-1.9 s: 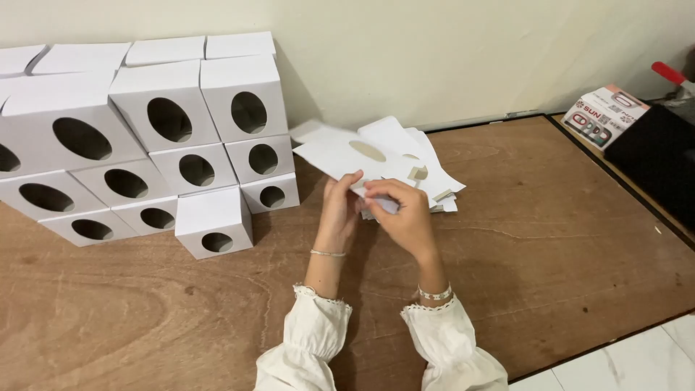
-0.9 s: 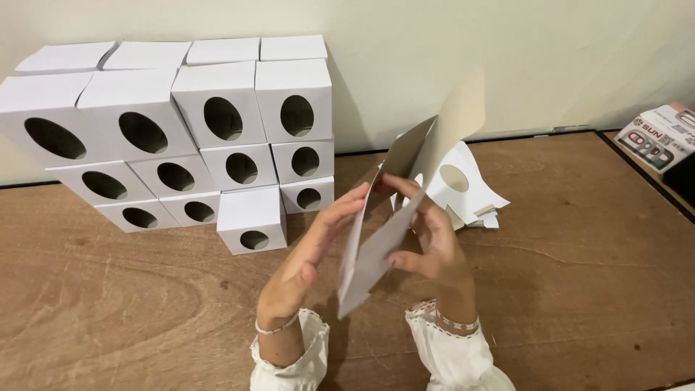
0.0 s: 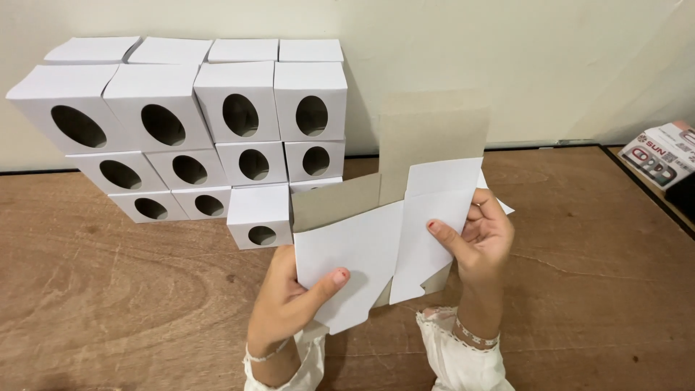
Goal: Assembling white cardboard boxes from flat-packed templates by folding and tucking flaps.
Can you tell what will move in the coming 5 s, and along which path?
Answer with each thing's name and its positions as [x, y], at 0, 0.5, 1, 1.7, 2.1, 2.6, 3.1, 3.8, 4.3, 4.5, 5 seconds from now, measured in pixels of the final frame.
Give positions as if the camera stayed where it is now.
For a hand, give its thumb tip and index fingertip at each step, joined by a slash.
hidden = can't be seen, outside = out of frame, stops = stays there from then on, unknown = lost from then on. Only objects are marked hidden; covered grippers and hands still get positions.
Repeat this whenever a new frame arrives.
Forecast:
white cardboard box template with oval window: [391, 234] [401, 234] [400, 235] [420, 249] [363, 217] [351, 222] [341, 211] [360, 220] [371, 225] [370, 223] [367, 209]
left hand: [346, 269]/[324, 283] [298, 232]/[293, 269] [295, 237]/[298, 263] [357, 346]/[370, 220] [371, 277]/[345, 204] [364, 281]/[347, 205] [360, 260]/[326, 196] [383, 267]/[358, 203] [381, 289]/[370, 208] [378, 283]/[371, 209] [388, 264]/[358, 202]
right hand: [431, 223]/[450, 200] [487, 205]/[486, 245] [490, 215]/[481, 233] [495, 232]/[492, 228] [458, 271]/[467, 216] [388, 226]/[387, 225] [354, 252]/[355, 245] [377, 243]/[379, 245] [376, 233]/[396, 262] [375, 231]/[372, 239] [453, 218]/[448, 218]

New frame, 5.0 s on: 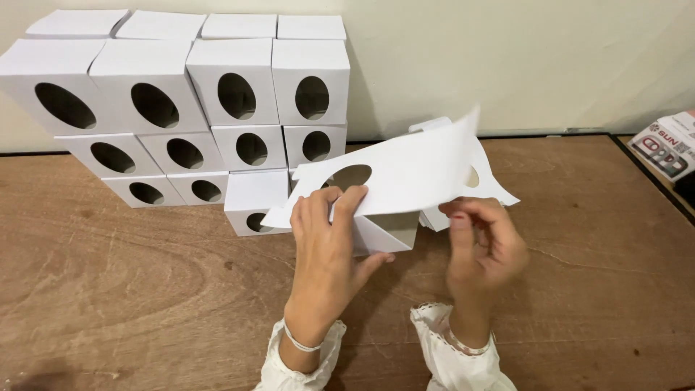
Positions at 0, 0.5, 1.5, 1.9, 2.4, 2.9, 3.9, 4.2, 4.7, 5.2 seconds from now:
white cardboard box template with oval window: [369, 198] [377, 203] [355, 214] [345, 204] [344, 203] [372, 230] [377, 220] [374, 233] [405, 298] [392, 287]
left hand: [390, 255]/[360, 191] [386, 261]/[398, 213] [346, 246]/[355, 176] [355, 228]/[372, 172] [355, 223]/[374, 174] [372, 234]/[355, 241] [385, 270]/[377, 271] [384, 266]/[373, 267] [346, 333]/[360, 323] [374, 260]/[359, 222]
right hand: [461, 210]/[455, 209] [442, 268]/[449, 167] [399, 248]/[417, 214] [374, 240]/[379, 199] [378, 230]/[381, 213] [392, 232]/[387, 232] [409, 262]/[394, 258] [397, 258]/[391, 258] [468, 283]/[463, 173] [387, 269]/[397, 272]

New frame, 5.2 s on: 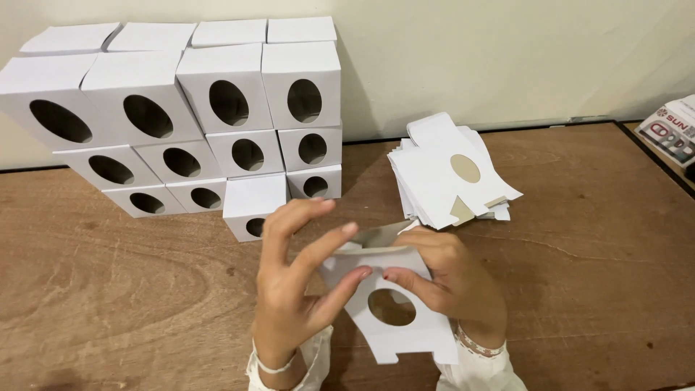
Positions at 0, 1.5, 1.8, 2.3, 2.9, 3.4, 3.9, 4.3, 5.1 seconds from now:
white cardboard box template with oval window: [389, 291] [380, 298] [380, 298] [379, 299] [379, 299] [379, 299] [380, 296] [389, 289] [371, 263]
left hand: [369, 265]/[351, 227] [321, 234]/[324, 231] [321, 234]/[324, 231] [321, 233]/[324, 232] [321, 233]/[324, 232] [321, 233]/[324, 232] [340, 240]/[326, 225] [361, 249]/[363, 216] [374, 255]/[377, 241]
right hand: [384, 272]/[395, 275] [414, 238]/[420, 223] [414, 239]/[420, 223] [413, 239]/[416, 224] [413, 238]/[416, 223] [412, 239]/[416, 223] [416, 233]/[419, 218] [400, 238]/[402, 212] [402, 241]/[396, 241]

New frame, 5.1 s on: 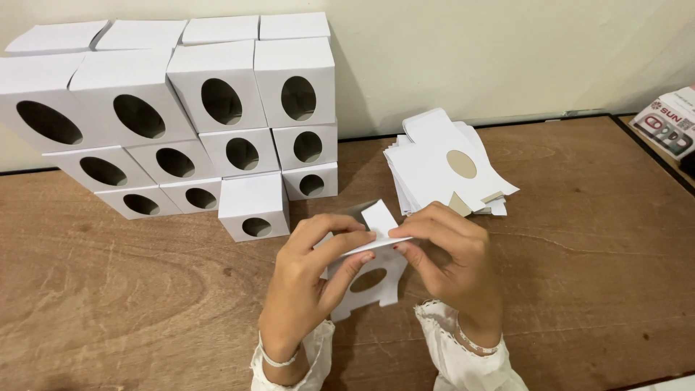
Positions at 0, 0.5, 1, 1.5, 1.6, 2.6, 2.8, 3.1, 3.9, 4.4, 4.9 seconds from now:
white cardboard box template with oval window: [367, 261] [375, 294] [395, 289] [384, 291] [390, 285] [383, 277] [380, 266] [384, 272] [380, 254] [392, 256] [373, 251]
left hand: [370, 253]/[373, 238] [383, 253]/[374, 270] [376, 245]/[370, 255] [386, 296]/[352, 194] [392, 292]/[362, 194] [387, 258]/[368, 245] [389, 278]/[368, 272] [381, 294]/[354, 289] [366, 283]/[353, 250] [380, 319]/[324, 193] [385, 307]/[331, 210]
right hand: [399, 239]/[393, 238] [381, 258]/[386, 264] [406, 237]/[435, 254] [468, 207]/[456, 212] [483, 203]/[473, 208] [396, 253]/[393, 235] [395, 273]/[393, 251] [424, 296]/[425, 241] [425, 284]/[408, 262] [408, 311]/[412, 259] [428, 239]/[421, 222]

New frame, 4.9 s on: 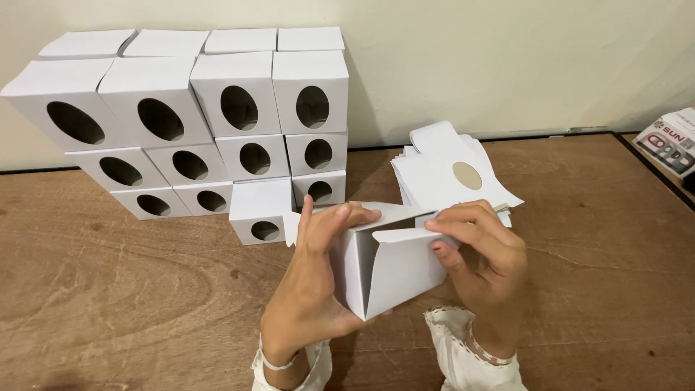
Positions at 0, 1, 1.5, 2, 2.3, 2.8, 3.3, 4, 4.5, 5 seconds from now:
white cardboard box template with oval window: [386, 252] [395, 240] [401, 237] [403, 215] [391, 199] [396, 216] [392, 270] [412, 302] [405, 297] [423, 298]
left hand: [396, 306]/[349, 210] [408, 294]/[395, 222] [409, 289]/[393, 239] [392, 262]/[404, 230] [415, 315]/[407, 313] [357, 252]/[320, 183] [313, 256]/[314, 287] [348, 276]/[340, 303] [348, 309]/[339, 313] [357, 297]/[369, 305]
right hand: [438, 241]/[431, 225] [433, 229]/[443, 205] [475, 198]/[439, 190] [490, 213]/[471, 196] [483, 230]/[459, 239] [460, 263]/[474, 193] [477, 253]/[434, 219] [512, 304]/[491, 288] [459, 261]/[472, 289] [541, 278]/[497, 295]

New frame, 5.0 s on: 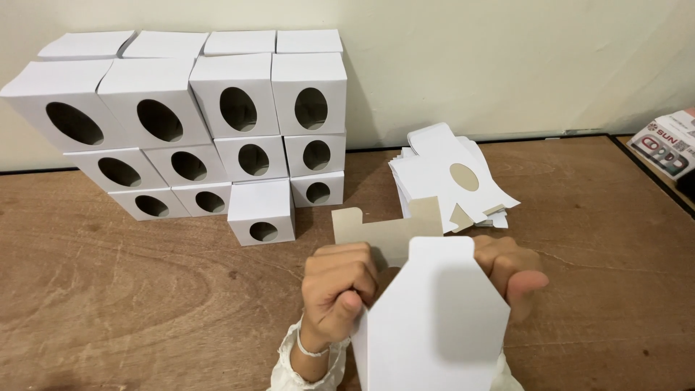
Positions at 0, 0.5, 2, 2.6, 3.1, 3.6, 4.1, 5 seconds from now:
white cardboard box template with oval window: [418, 299] [408, 299] [353, 255] [354, 262] [353, 272] [351, 270] [350, 271] [346, 294]
left hand: [353, 298]/[365, 306] [343, 344]/[352, 327] [339, 277]/[351, 246] [349, 293]/[342, 296] [353, 301]/[337, 305] [334, 299]/[328, 305] [327, 304]/[333, 301] [304, 283]/[299, 258]
right hand: [534, 279]/[492, 295] [512, 236]/[465, 279] [367, 276]/[367, 254] [365, 295]/[372, 294] [353, 306]/[368, 305] [371, 291]/[376, 296] [372, 296]/[369, 294] [378, 299]/[380, 277]

